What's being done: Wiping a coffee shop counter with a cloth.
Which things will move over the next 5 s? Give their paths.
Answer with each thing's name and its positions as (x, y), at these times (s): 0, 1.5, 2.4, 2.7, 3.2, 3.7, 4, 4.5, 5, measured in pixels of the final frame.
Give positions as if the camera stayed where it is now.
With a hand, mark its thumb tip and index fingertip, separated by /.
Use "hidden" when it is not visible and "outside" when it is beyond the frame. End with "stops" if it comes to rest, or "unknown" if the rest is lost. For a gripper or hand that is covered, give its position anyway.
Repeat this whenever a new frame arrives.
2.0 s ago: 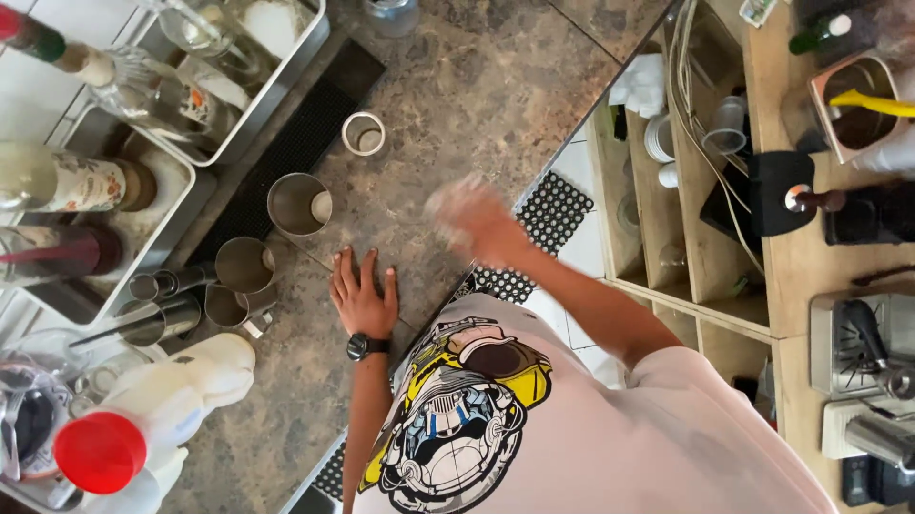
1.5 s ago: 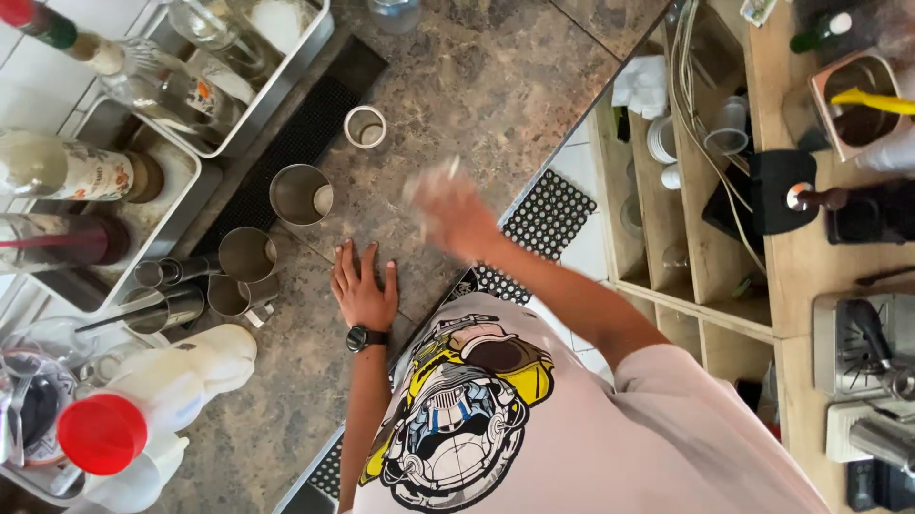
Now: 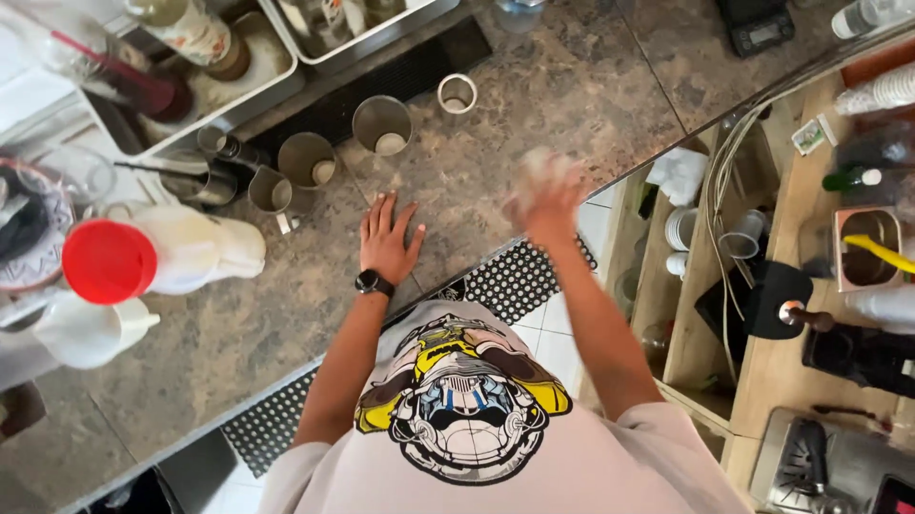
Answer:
small beige striped cloth: (543, 178) (479, 216) (364, 298) (464, 237) (403, 272) (364, 295) (407, 257) (447, 237) (395, 289)
left hand: (421, 225)/(413, 203) (321, 327)/(306, 311) (282, 334)/(265, 315) (281, 332)/(267, 312) (284, 332)/(268, 313) (282, 333)/(267, 315) stops
right hand: (512, 196)/(528, 156) (456, 217)/(468, 185) (350, 328)/(336, 300) (428, 245)/(446, 217) (376, 279)/(392, 253) (350, 325)/(336, 294) (380, 276)/(385, 240) (416, 252)/(432, 220) (373, 304)/(381, 286)

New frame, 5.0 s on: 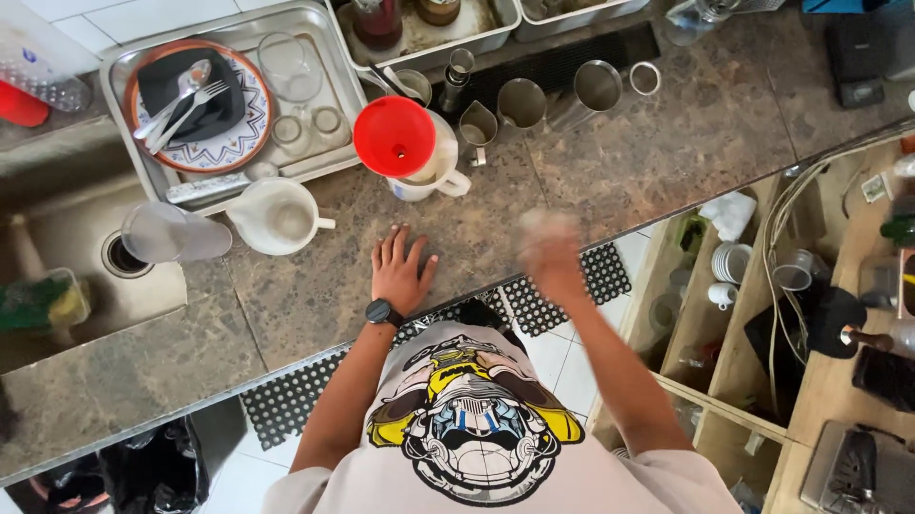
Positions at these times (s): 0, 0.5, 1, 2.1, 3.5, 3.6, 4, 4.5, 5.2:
small beige striped cloth: (548, 233) (496, 234) (507, 228) (566, 197) (677, 165) (681, 158) (616, 187) (666, 145) (675, 158)
left hand: (436, 257)/(425, 237) (439, 257)/(427, 236) (440, 255)/(428, 236) (441, 257)/(428, 238) (536, 234)/(530, 202) (539, 229)/(535, 198) (543, 227)/(537, 196) (543, 223)/(537, 194) (548, 221)/(544, 193)
right hand: (528, 243)/(527, 231) (479, 264)/(473, 235) (487, 252)/(484, 221) (539, 198)/(555, 169) (646, 170)/(659, 149) (645, 163)/(666, 139) (617, 210)/(592, 175) (654, 150)/(666, 117) (644, 168)/(671, 139)

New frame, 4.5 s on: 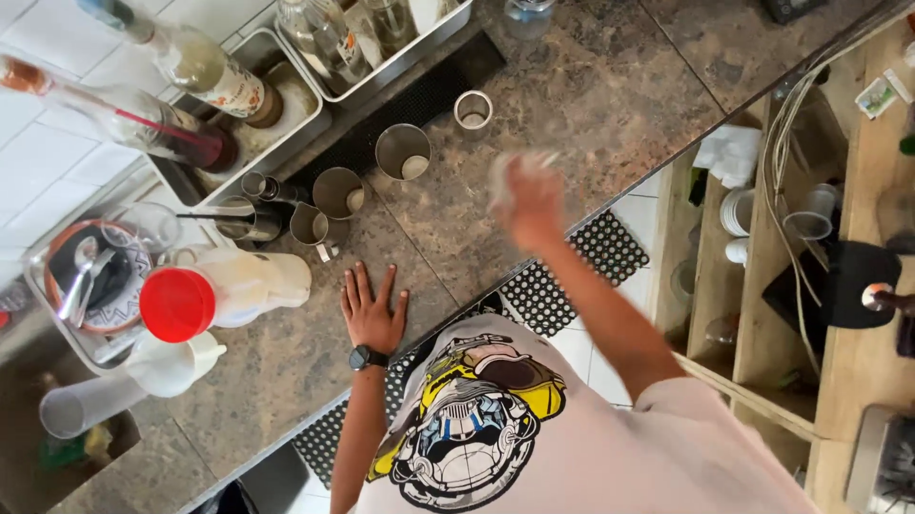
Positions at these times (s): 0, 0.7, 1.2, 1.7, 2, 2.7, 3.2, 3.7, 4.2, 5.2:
small beige striped cloth: (523, 178) (558, 177) (613, 134) (492, 240) (599, 143) (592, 156) (544, 197) (479, 244) (495, 199) (536, 208)
right hand: (510, 187)/(515, 148) (526, 196)/(549, 157) (583, 147)/(610, 115) (479, 269)/(473, 229) (563, 151)/(594, 122) (556, 170)/(582, 138) (520, 220)/(527, 186) (463, 272)/(460, 237) (474, 227)/(482, 184) (525, 228)/(519, 203)

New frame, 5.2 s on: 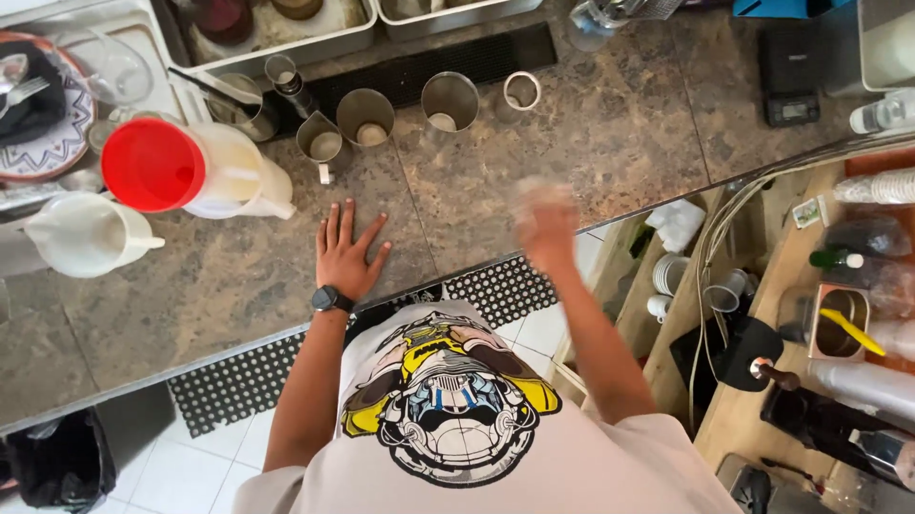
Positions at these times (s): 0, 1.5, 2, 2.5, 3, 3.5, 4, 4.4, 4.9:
small beige striped cloth: (543, 204) (552, 199) (479, 225) (306, 265) (343, 240) (417, 228) (418, 247) (307, 267) (380, 235)
left hand: (390, 244)/(386, 214) (389, 273)/(378, 225) (268, 295)/(255, 262) (252, 296)/(247, 261) (252, 294)/(245, 261) (248, 294)/(243, 260) (255, 294)/(252, 260) stops
right hand: (526, 220)/(529, 194) (511, 199)/(548, 174) (452, 235)/(466, 205) (288, 288)/(281, 253) (326, 262)/(321, 224) (383, 235)/(404, 202) (391, 257)/(409, 224) (285, 291)/(281, 256) (356, 251)/(360, 216)

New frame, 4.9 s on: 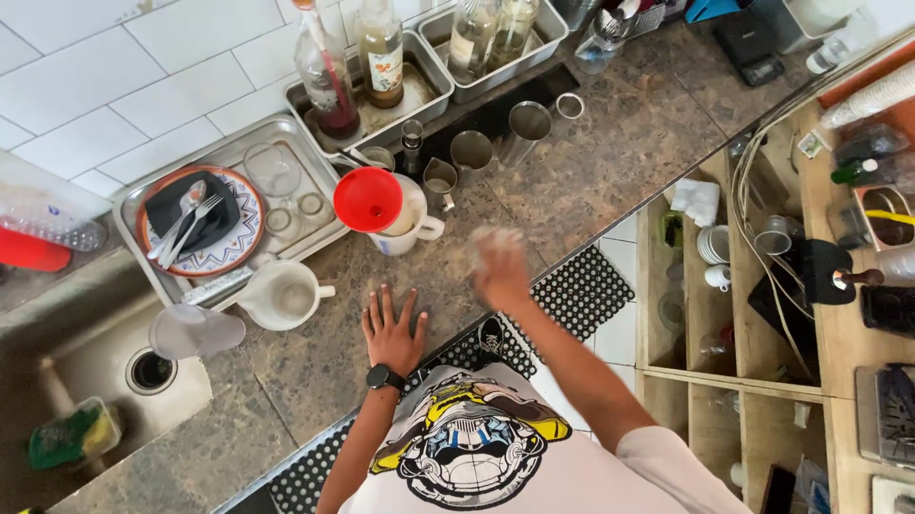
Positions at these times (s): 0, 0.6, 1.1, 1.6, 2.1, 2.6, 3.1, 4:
small beige striped cloth: (497, 248) (498, 244) (544, 231) (563, 231) (549, 226) (561, 204) (578, 177) (605, 188)
left hand: (426, 315)/(415, 289) (426, 315)/(416, 289) (427, 312)/(416, 285) (428, 305)/(417, 285) (510, 245)/(499, 232) (515, 235)/(502, 215) stops
right hand: (480, 269)/(479, 237) (480, 256)/(480, 226) (514, 242)/(528, 216) (548, 236)/(545, 205) (532, 253)/(529, 221) (544, 229)/(543, 198) (557, 188)/(565, 164) (586, 202)/(588, 172)

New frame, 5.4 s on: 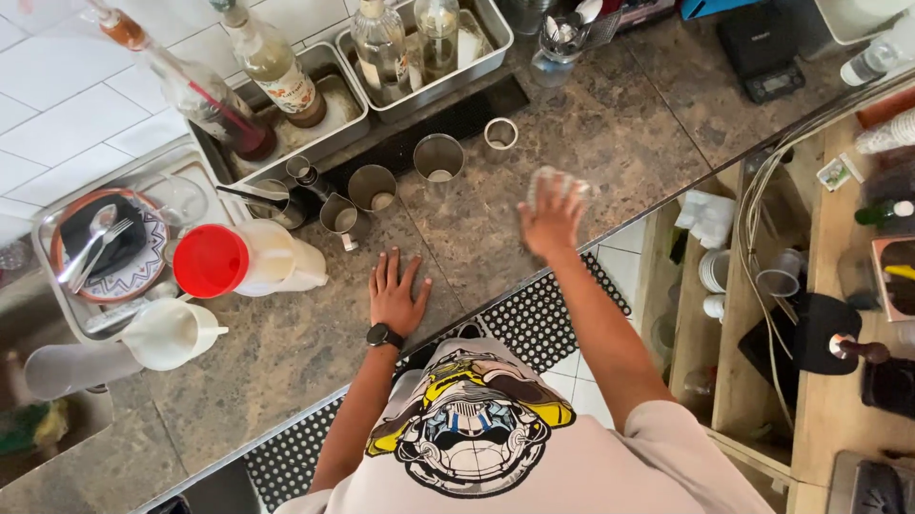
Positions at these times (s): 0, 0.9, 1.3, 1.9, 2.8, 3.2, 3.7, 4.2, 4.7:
small beige striped cloth: (555, 194) (492, 247) (546, 199) (573, 194) (570, 193) (486, 264) (507, 242) (580, 209) (560, 222)
right hand: (521, 204)/(541, 177) (473, 275)/(471, 242) (513, 210)/(531, 181) (556, 202)/(562, 177) (543, 193)/(573, 166) (465, 291)/(467, 252) (483, 251)/(494, 215) (557, 205)/(587, 184) (534, 228)/(553, 196)

